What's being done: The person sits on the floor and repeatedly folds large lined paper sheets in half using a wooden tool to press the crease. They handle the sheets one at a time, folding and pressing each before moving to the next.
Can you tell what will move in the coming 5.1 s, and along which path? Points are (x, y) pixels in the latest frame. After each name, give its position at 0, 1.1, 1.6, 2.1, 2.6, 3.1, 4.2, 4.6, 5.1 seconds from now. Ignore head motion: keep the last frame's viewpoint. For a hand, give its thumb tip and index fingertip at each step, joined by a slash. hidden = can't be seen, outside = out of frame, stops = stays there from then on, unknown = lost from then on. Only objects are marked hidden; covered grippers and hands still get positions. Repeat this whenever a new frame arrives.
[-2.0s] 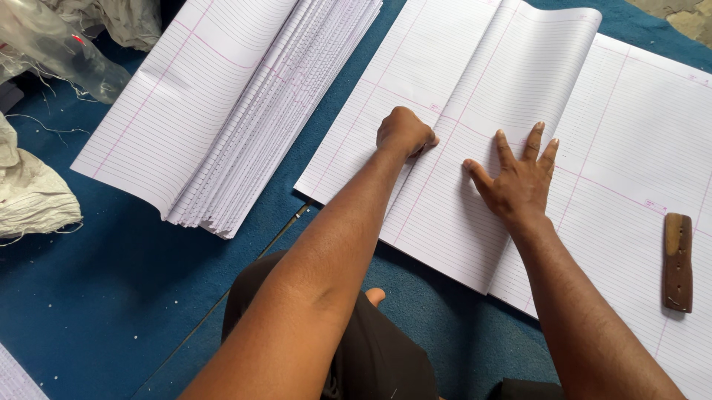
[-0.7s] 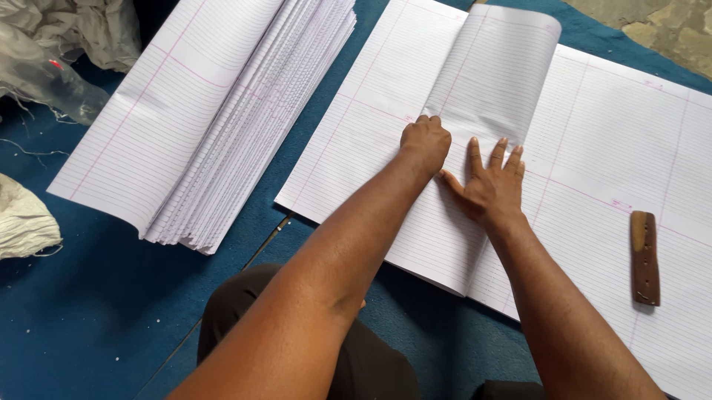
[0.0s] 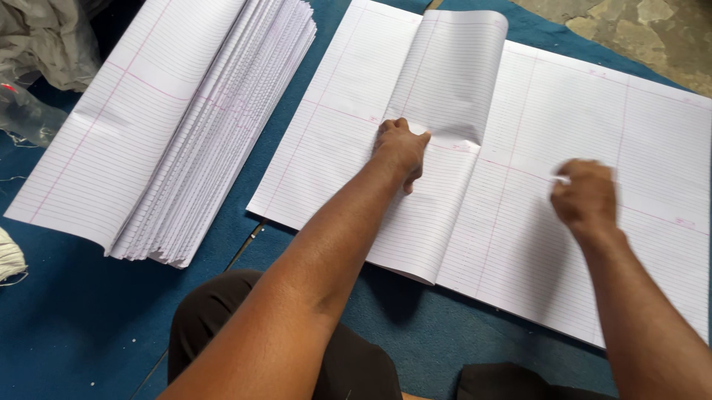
brown wooden creasing tool: hidden (526, 174) (456, 185) (482, 117) (502, 51) (503, 50) (473, 208) (456, 278) (467, 277)
left hand: (405, 191)/(427, 133) (407, 191)/(428, 134) (403, 193)/(426, 132) (398, 195)/(427, 132) (394, 193)/(427, 134) (394, 194)/(427, 136) (406, 185)/(410, 121) (401, 186)/(404, 126) (422, 183)/(423, 162)
right hand: (556, 186)/(560, 175) (530, 188)/(527, 175) (458, 201)/(451, 176) (485, 136)/(482, 112) (504, 77)/(508, 50) (505, 76)/(510, 50) (469, 219)/(456, 197) (454, 279)/(431, 255) (467, 281)/(445, 257)

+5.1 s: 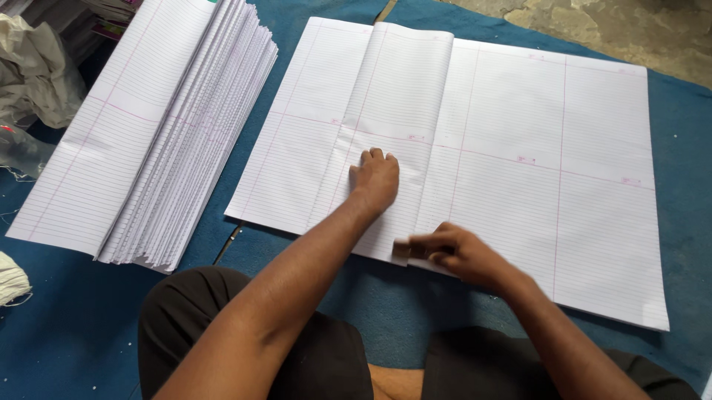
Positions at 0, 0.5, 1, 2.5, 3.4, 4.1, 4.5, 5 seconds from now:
brown wooden creasing tool: (416, 249) (576, 199) (681, 242) (699, 245) stops
bunch of lined paper sheets: (386, 139) (384, 142) (383, 142) (421, 137) (329, 119) (98, 120) (108, 139) (115, 138)
left hand: (384, 179)/(384, 160) (417, 187)/(403, 152) (415, 189)/(404, 150) (385, 133)/(393, 127) (305, 115)/(294, 99) (73, 109)/(65, 102) (92, 141)/(79, 128) (84, 136)/(82, 123)
right hand: (432, 259)/(411, 241) (571, 216)/(582, 187) (681, 266)/(693, 243) (445, 175)/(451, 180) (348, 140)/(371, 133) (99, 152)/(139, 135) (108, 179)/(155, 161) (129, 181)/(193, 150)

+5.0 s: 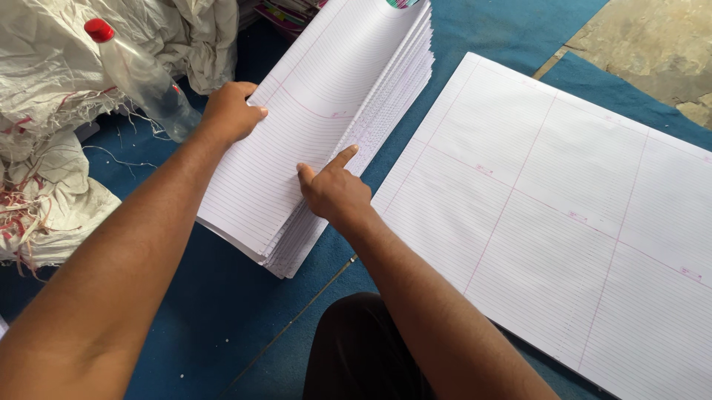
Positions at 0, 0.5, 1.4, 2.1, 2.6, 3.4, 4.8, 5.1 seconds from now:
bunch of lined paper sheets: (303, 124) (299, 107) (299, 107) (299, 107) (299, 107) hidden hidden hidden
left hand: (264, 110)/(262, 96) (362, 98)/(363, 70) (540, 276)/(536, 252) (696, 349)/(703, 342) outside outside outside outside
right hand: (300, 169)/(358, 154) (399, 155)/(403, 169) (637, 317)/(644, 305) outside outside outside outside outside

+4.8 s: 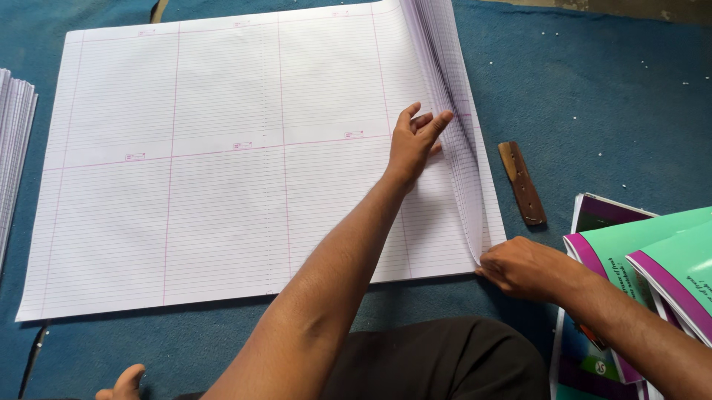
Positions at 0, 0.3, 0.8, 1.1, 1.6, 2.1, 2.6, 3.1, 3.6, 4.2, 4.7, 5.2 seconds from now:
left hand: (448, 115)/(416, 106) (447, 117)/(417, 105) (447, 138)/(417, 88) (452, 119)/(448, 112) (456, 126)/(446, 115) (444, 145)/(445, 108) (456, 127)/(442, 112) (454, 129)/(442, 113) (448, 123)/(447, 116) (447, 129)/(444, 138) (446, 127)/(442, 137) (448, 117)/(402, 97)
right hand: (478, 274)/(504, 283) (478, 273)/(504, 284) (479, 273)/(504, 284) (480, 274)/(506, 284) (480, 275)/(506, 284) (475, 274)/(503, 284) (476, 274)/(502, 284) (474, 274)/(501, 284) (474, 272)/(498, 282) (474, 276)/(497, 284) (470, 234)/(512, 241) (484, 119)/(481, 130)

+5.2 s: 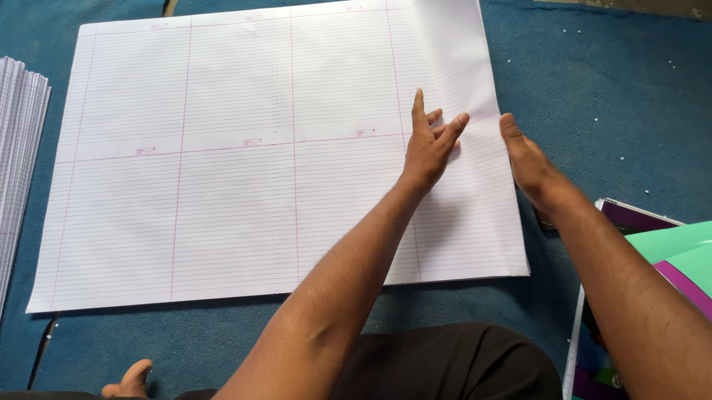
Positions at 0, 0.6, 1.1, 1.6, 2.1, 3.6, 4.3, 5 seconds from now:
bunch of lined paper sheets: (291, 144) (290, 144) (275, 153) (277, 162) (190, 170) (158, 172) (164, 175) (144, 171)
left hand: (464, 118)/(416, 96) (465, 117)/(462, 119) (397, 123)/(394, 136) (229, 152)/(227, 156) (102, 185)/(95, 185) (33, 192)/(38, 193) (186, 220)/(158, 171) (181, 212)/(201, 155)
right hand: (503, 121)/(497, 131) (504, 160)/(514, 171) (381, 142)/(402, 165) (284, 179)/(304, 156) (254, 180)/(294, 135) (241, 174)/(256, 132) (241, 170)/(260, 132) (433, 172)/(437, 152)

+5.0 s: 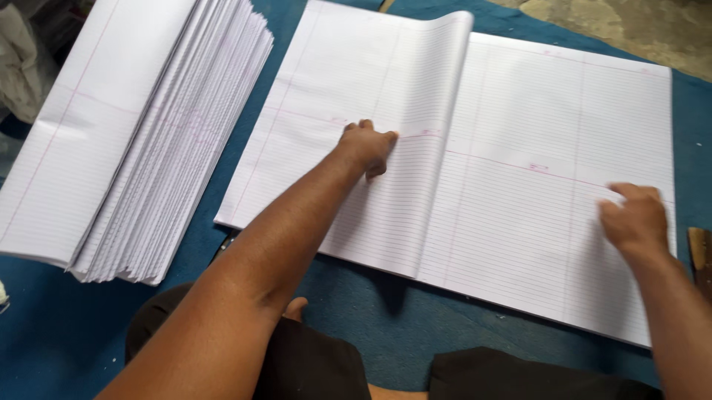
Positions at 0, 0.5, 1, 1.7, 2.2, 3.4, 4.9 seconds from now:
brown wooden creasing tool: (702, 261) (700, 268) (576, 173) (430, 188) (459, 103) (461, 84) (492, 201)
left hand: (369, 176)/(395, 133) (401, 189)/(395, 138) (398, 190)/(417, 132) (397, 192)/(415, 131) (400, 191)/(416, 133) (396, 186)/(420, 130) (363, 171)/(351, 145)
right hand: (607, 207)/(614, 190) (690, 270)/(711, 265) (586, 190)/(580, 160) (441, 204)/(432, 181) (468, 119)/(465, 96) (467, 97)/(465, 75) (500, 218)/(496, 196)

